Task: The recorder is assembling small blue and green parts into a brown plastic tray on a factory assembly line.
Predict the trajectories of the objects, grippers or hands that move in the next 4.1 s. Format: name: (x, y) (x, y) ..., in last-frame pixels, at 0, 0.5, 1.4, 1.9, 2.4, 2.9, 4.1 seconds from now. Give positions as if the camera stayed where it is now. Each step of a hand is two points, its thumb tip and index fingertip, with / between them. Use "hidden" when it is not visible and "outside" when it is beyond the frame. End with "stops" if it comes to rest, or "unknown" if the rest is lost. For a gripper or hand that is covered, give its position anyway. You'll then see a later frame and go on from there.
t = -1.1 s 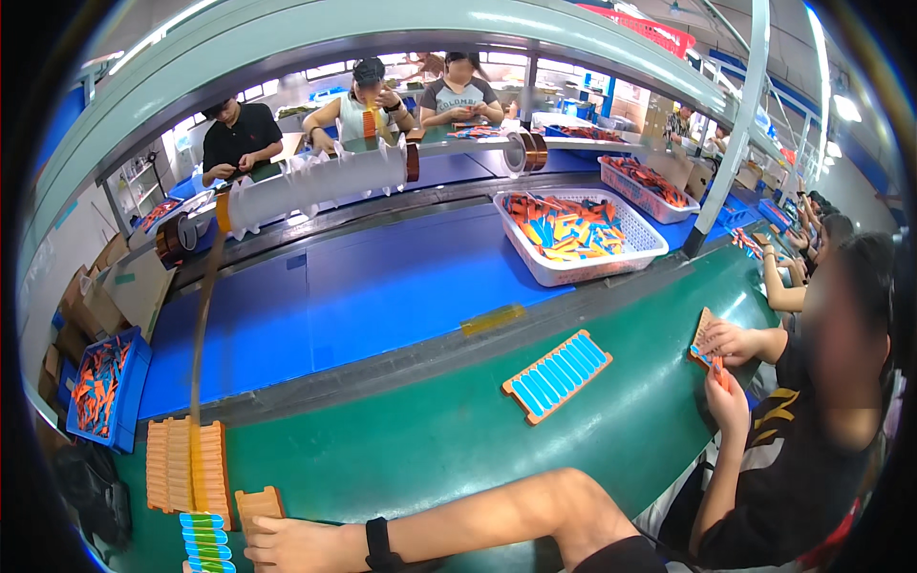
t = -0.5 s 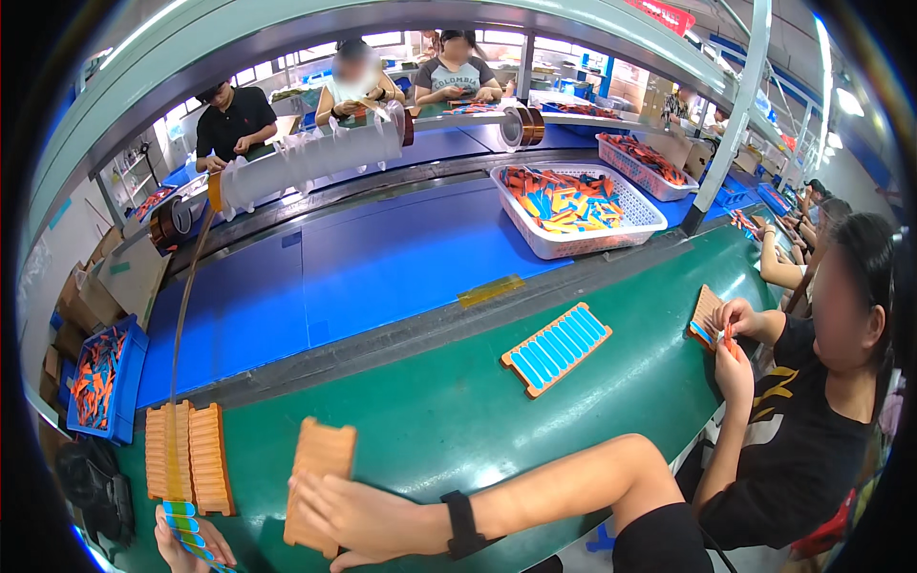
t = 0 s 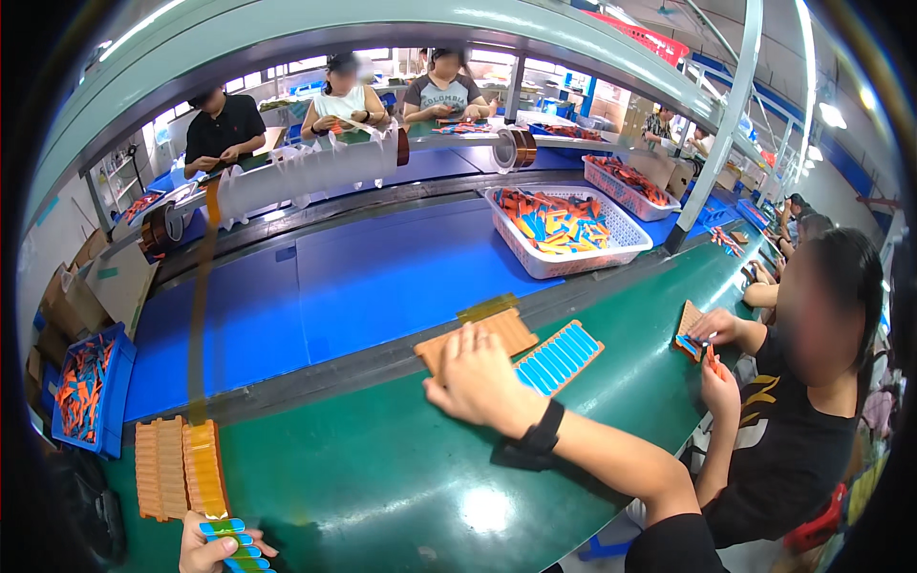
empty brown ridged tray: (476, 342) (541, 303) stops
brown tray filled with blue parts: (556, 360) (556, 360) (382, 395) (289, 456) (286, 464) (288, 473) (288, 473)
taped strip of blue parts: (238, 547) (241, 548) (276, 568) outside (285, 565) (265, 544) (237, 538)
left hand: (227, 532)/(242, 516) (224, 515)/(247, 524) (248, 522)/(270, 534) (253, 517)/(272, 531) (258, 517)/(278, 515) (248, 509)/(264, 514) (234, 534)/(248, 539)
right hand: (429, 381)/(461, 333) (564, 295)/(574, 298) (444, 419)/(449, 343) (400, 533)/(340, 502) (337, 487)/(289, 392) (326, 488)/(280, 414) (329, 486)/(285, 412)

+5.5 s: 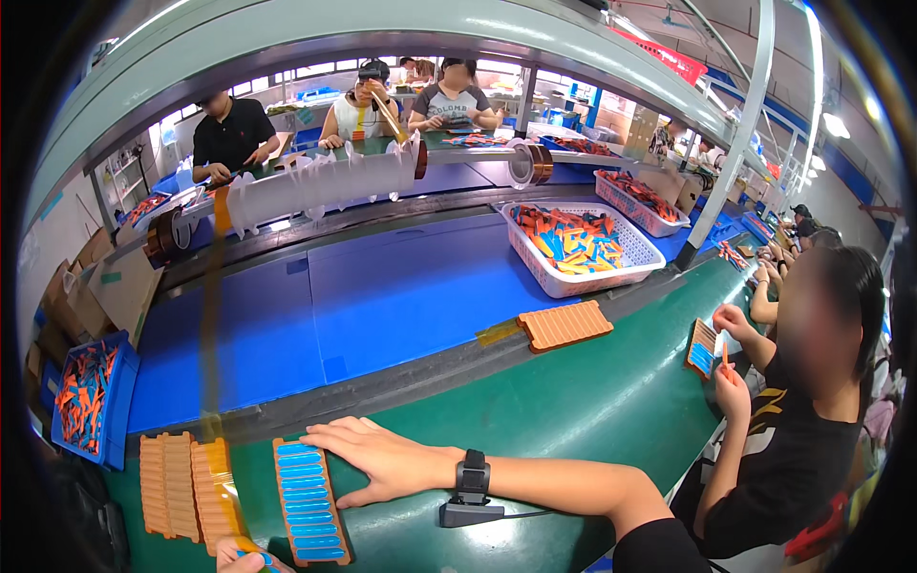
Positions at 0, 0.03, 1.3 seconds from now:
left hand: (263, 552)/(273, 558) (263, 554)/(273, 560) (238, 552)/(257, 547)

